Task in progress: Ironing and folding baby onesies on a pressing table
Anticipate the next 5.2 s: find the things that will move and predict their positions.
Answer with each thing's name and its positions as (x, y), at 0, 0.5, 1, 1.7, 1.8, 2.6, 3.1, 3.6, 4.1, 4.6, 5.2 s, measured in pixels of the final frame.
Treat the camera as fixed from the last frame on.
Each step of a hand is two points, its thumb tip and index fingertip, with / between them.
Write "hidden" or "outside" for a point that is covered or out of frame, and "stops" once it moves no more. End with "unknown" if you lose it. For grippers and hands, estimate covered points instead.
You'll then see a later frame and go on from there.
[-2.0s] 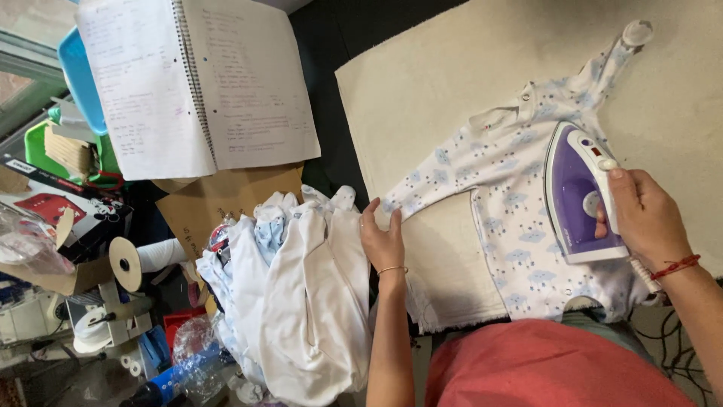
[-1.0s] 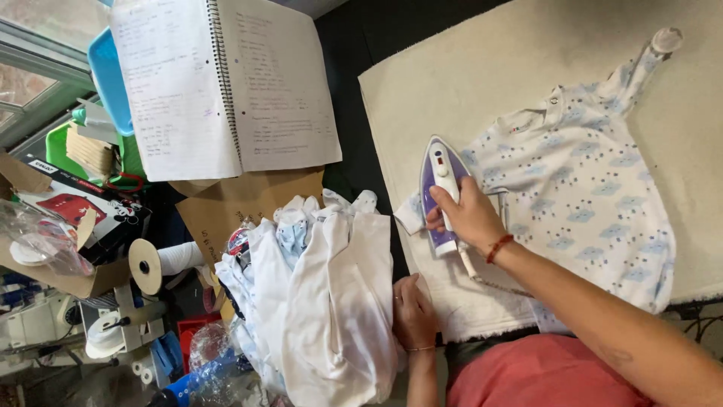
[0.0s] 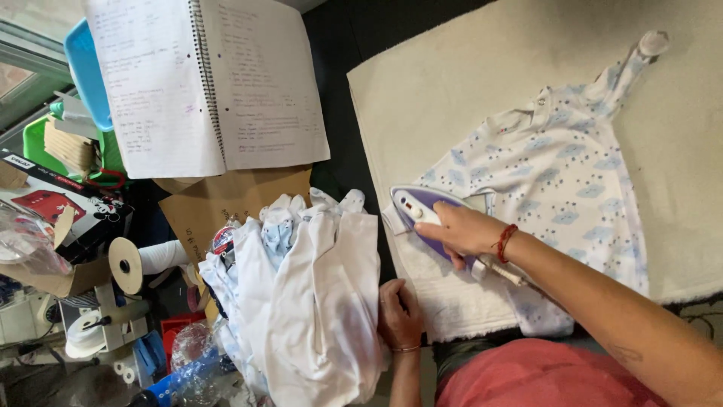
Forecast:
purple and white iron: (435, 223) (639, 228) (679, 214) (679, 214) (679, 214) (679, 214) (679, 214) outside outside outside outside
white onesie with blue clouds: (563, 203) (563, 203) (535, 194) (546, 191) (536, 196) (550, 202) (547, 198) (540, 211) (554, 216) (550, 209) (565, 208)
left hand: (400, 287)/(404, 281) (487, 221)/(493, 217) (677, 63)/(658, 62) outside outside (626, 77)/(603, 77) (639, 73)/(610, 72) (583, 86)/(569, 94) (564, 83)/(568, 95) (491, 115)/(480, 121) (563, 88)/(559, 102)
right hand: (418, 229)/(441, 234) (631, 246)/(663, 247) (682, 36)/(673, 31) outside outside outside outside outside/(709, 163) outside outside outside

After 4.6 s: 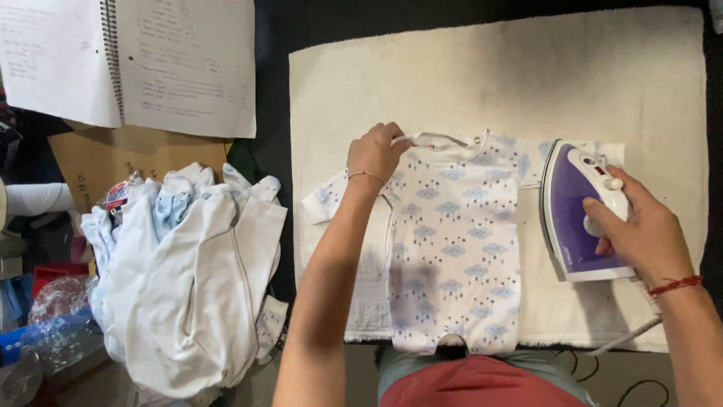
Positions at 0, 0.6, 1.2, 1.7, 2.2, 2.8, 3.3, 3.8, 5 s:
purple and white iron: (587, 215) (593, 234) (593, 234) (593, 234) (593, 234) (593, 234) (593, 234) (593, 234) (495, 247)
white onesie with blue clouds: (454, 243) (465, 244) (467, 259) (464, 260) (461, 254) (452, 243) (475, 252) (445, 155) (452, 155)
left hand: (409, 146)/(400, 148) (472, 140)/(470, 150) (469, 170)/(465, 179) (461, 176)/(458, 177) (466, 166)/(453, 182) (411, 163)/(385, 144) (351, 186)/(313, 173) (408, 264)/(407, 260) (452, 355)/(454, 357)
right hand: (588, 208)/(605, 173) (593, 245)/(615, 209) (490, 169)/(488, 170) (473, 171)/(475, 179) (491, 167)/(492, 153) (502, 148)/(511, 139) unknown

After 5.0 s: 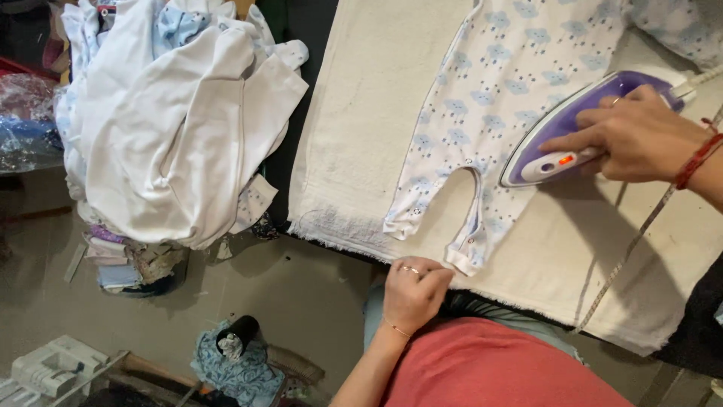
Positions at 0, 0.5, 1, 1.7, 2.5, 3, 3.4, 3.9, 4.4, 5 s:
purple and white iron: (587, 133) (570, 139) (517, 117) (433, 96) (434, 101) (521, 45) (544, 84) outside (571, 11) (551, 70)
white onesie with blue clouds: (529, 62) (523, 64) (514, 64) (510, 42) (526, 40) (501, 99) (525, 68) stops
left hand: (445, 272)/(446, 274) (388, 241)/(387, 238) (388, 236)/(385, 234) (389, 238)/(384, 248) (381, 239)/(381, 255) (382, 242)/(371, 252) (351, 161)/(346, 171) (409, 82)/(408, 83) (396, 79)/(396, 81) outside
right hand: (588, 164)/(535, 157) (567, 172)/(526, 151) (545, 137)/(501, 107) (471, 129)/(425, 128) (454, 138)/(418, 143) (506, 45)/(511, 5) (506, 123)/(494, 88) outside (534, 27)/outside (511, 89)/(503, 54)

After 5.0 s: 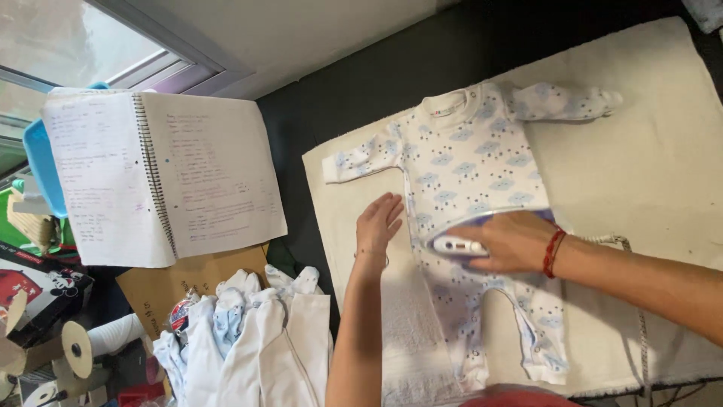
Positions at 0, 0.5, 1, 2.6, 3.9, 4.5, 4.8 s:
purple and white iron: (491, 240) (682, 172) outside (719, 233) stops
white onesie with blue clouds: (474, 201) (485, 207) (534, 301) (525, 340) (508, 280) (504, 281) (508, 271)
left hand: (391, 199)/(390, 195) (417, 146)/(413, 167) (498, 291)/(504, 294) outside (388, 280)/(378, 267) (355, 266)/(360, 270) (364, 243)/(360, 244)
right hand: (474, 261)/(451, 231) (692, 182)/(720, 126) outside (691, 335)/(664, 306) outside outside (576, 389)/(576, 374)

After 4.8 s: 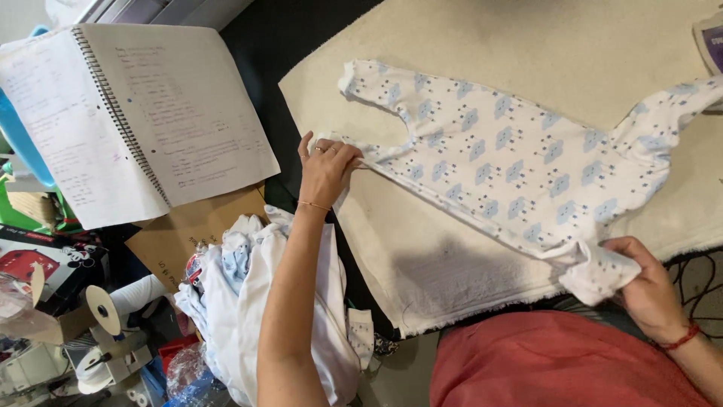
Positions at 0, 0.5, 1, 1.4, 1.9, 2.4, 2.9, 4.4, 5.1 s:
white onesie with blue clouds: (520, 164) (522, 161) (513, 147) (517, 155) (534, 161) (506, 172) (490, 163) (477, 174) (497, 196)
left hand: (358, 155)/(355, 158) (431, 173)/(431, 166) (561, 205)/(543, 206) (499, 205)/(468, 182) (488, 156)/(470, 114) (397, 75)/(401, 80) (564, 218)/(572, 169) (344, 147)/(327, 154) (483, 240)/(478, 212)
right hand: (603, 271)/(602, 255) (616, 236)/(616, 220) (570, 255)/(571, 237) (576, 255)/(570, 240) (677, 204)/(679, 195) (651, 213)/(655, 205) (603, 223)/(600, 213) (359, 100)/(359, 73) (538, 196)/(507, 168)

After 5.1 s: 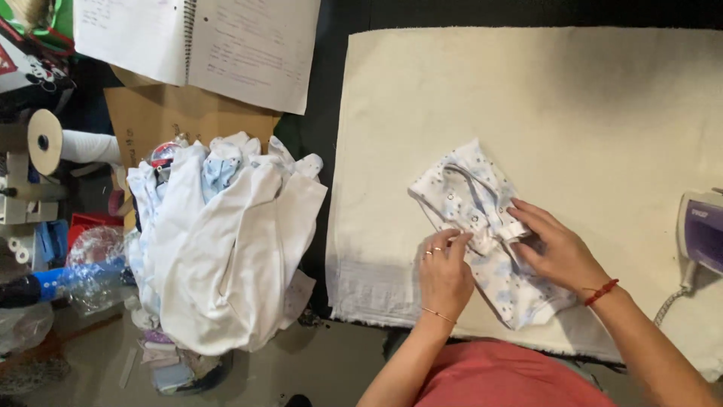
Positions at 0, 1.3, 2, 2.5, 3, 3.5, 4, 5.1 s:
white onesie with blue clouds: (488, 232) (495, 246) (491, 253) (488, 247) (488, 246) (486, 246) (491, 243) (497, 247)
left hand: (456, 261)/(468, 236) (514, 329)/(524, 321) (438, 241)/(416, 228) (451, 255)/(446, 260) (437, 240)/(441, 254) (520, 233)/(519, 213) (518, 235)/(502, 193) (462, 268)/(433, 254)
right hand: (517, 249)/(508, 214) (572, 320)/(549, 305) (524, 250)/(528, 224) (525, 214)/(527, 218) (528, 210)/(546, 210) (538, 240)/(548, 229) (540, 264)/(540, 266) (544, 246)/(549, 236)

